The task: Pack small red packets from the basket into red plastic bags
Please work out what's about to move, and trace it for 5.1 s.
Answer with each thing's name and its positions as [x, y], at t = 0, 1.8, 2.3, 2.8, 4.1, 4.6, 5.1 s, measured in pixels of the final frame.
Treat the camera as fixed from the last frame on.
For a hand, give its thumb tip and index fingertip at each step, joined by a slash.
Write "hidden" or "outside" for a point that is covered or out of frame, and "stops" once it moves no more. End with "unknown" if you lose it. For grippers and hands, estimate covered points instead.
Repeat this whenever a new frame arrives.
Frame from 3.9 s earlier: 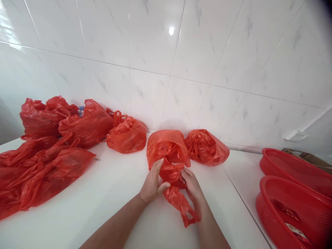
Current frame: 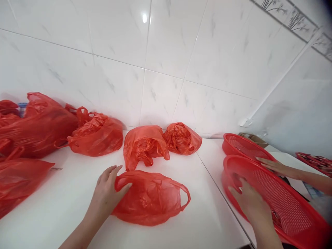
red plastic basket: [272, 201] hidden [225, 191] [205, 184] stops
handful of small red and white packets: hidden hidden hidden [216, 182] [143, 193] stops
left hand: [128, 182]/[122, 167] [117, 177]/[118, 174] [117, 178]/[118, 174] [116, 178]/[118, 175] [118, 180]/[120, 176] stops

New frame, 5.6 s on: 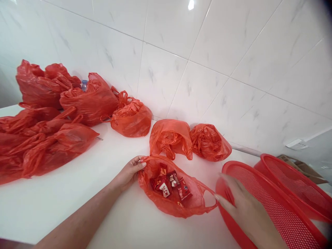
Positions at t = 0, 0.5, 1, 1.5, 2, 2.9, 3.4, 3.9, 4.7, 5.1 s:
red plastic bag: [174, 187] [171, 186] [174, 188] [177, 191] [176, 185] [166, 176] [158, 187] [161, 190] [161, 189] [164, 188]
red plastic basket: [270, 207] [293, 235] [283, 225] [292, 171] stops
handful of small red and white packets: [171, 186] [174, 186] [173, 186] [179, 186] hidden hidden hidden hidden hidden hidden
left hand: [147, 164]/[148, 160] [150, 164]/[150, 160] [148, 164]/[149, 160] [154, 149]/[152, 145] [148, 155]/[141, 129] [157, 152]/[159, 151] [162, 165]/[158, 166] [163, 170]/[164, 159] [158, 164]/[161, 163] [163, 171]/[165, 171]
right hand: [220, 195]/[221, 177] outside/[222, 222] [239, 220]/[245, 203] [218, 194]/[215, 197] [234, 200]/[236, 185] [197, 158]/[180, 160] [159, 172]/[159, 163] [170, 163]/[168, 167] [167, 174]/[166, 165] [171, 167]/[168, 166]

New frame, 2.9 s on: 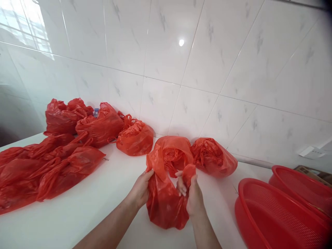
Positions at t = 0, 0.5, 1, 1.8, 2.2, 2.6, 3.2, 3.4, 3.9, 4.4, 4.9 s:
red plastic bag: [167, 194] [161, 209] [164, 212] [164, 211] [167, 210] [168, 210] [181, 203] [180, 206] [167, 213] [75, 140] [72, 149]
left hand: [157, 169]/[159, 169] [164, 183]/[160, 184] [164, 188]/[165, 176] [160, 182]/[163, 181] [165, 189]/[167, 189] [165, 190]/[168, 188] [174, 227]/[172, 220] [171, 205]/[171, 203] [161, 205]/[171, 198] [73, 144]/[69, 136] [136, 170]/[141, 162]
right hand: [196, 173]/[180, 176] [160, 190]/[161, 180] [172, 180]/[170, 185] [169, 192]/[167, 183] [173, 185]/[171, 184] [177, 184]/[173, 178] [198, 186]/[196, 180] [194, 186]/[191, 182] [172, 190]/[170, 188] [172, 185]/[171, 185] [169, 174]/[172, 164]

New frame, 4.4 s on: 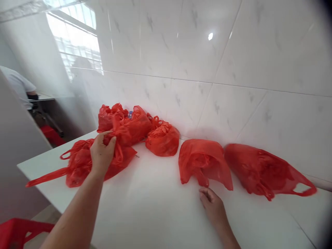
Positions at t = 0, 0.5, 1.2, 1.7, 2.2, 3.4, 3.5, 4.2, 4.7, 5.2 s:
red plastic bag: [117, 137] [115, 144] stops
red plastic bag: hidden [202, 162] [206, 174] [221, 198] hidden [191, 202] [191, 202] [192, 197] [190, 196] [179, 189]
red bag stuffed with spare bags: [204, 162] [204, 162] [209, 158] [211, 166] [220, 173] [203, 153] stops
left hand: [116, 141]/[114, 134] [164, 170]/[169, 164] [194, 171]/[196, 159] [191, 174]/[195, 162] [215, 186]/[222, 164] [166, 188]/[171, 185] [164, 186]/[167, 186] [158, 184]/[159, 184] [152, 176]/[157, 170] unknown
right hand: [201, 194]/[199, 194] [198, 181]/[201, 170] [205, 191]/[201, 189] [235, 198]/[224, 198] unknown

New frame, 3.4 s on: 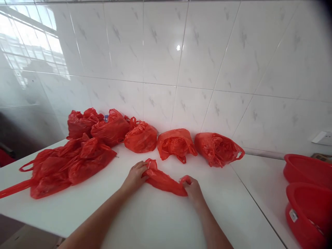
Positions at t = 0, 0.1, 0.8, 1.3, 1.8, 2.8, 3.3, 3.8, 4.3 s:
red plastic bag: [165, 181] [165, 181] [165, 177] [162, 176] [154, 173] [171, 192] [180, 181] [169, 179] [165, 169]
red plastic basket with white label: [310, 216] [310, 216] [310, 216] [310, 216] [310, 216] [310, 216] [310, 216] [310, 216] outside
handful of red and orange packets: hidden hidden hidden hidden hidden hidden [307, 235] [307, 235] [278, 215]
left hand: [145, 177]/[149, 174] [142, 176]/[145, 174] [137, 174]/[137, 174] [129, 167]/[135, 163] unknown
right hand: [181, 182]/[182, 185] [184, 179]/[184, 183] [205, 187]/[198, 183] [189, 193]/[190, 187] [181, 198]/[182, 183] [211, 174]/[212, 180] [183, 188]/[175, 187] [239, 192]/[234, 182] outside/[279, 248]

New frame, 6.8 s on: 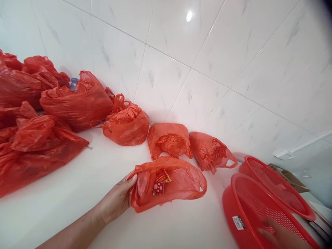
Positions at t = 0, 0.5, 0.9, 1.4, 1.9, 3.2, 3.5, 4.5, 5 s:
red plastic bag: [167, 183] [167, 182] [166, 184] [165, 184] [164, 185] [176, 172] [185, 168] [167, 205] [158, 224]
red plastic basket with white label: [267, 216] [267, 216] [267, 216] [267, 216] [281, 237] [292, 230] stops
handful of red and orange packets: [160, 183] [160, 181] [162, 182] [162, 183] [169, 178] hidden hidden hidden hidden
handful of dark red patterned packets: hidden hidden hidden [194, 177] [162, 185] hidden hidden hidden hidden
left hand: [139, 175]/[148, 170] [139, 174]/[148, 173] [139, 175]/[147, 172] [139, 174]/[148, 169] [139, 175]/[147, 170] [151, 149]/[153, 148] [163, 123]/[167, 126] unknown

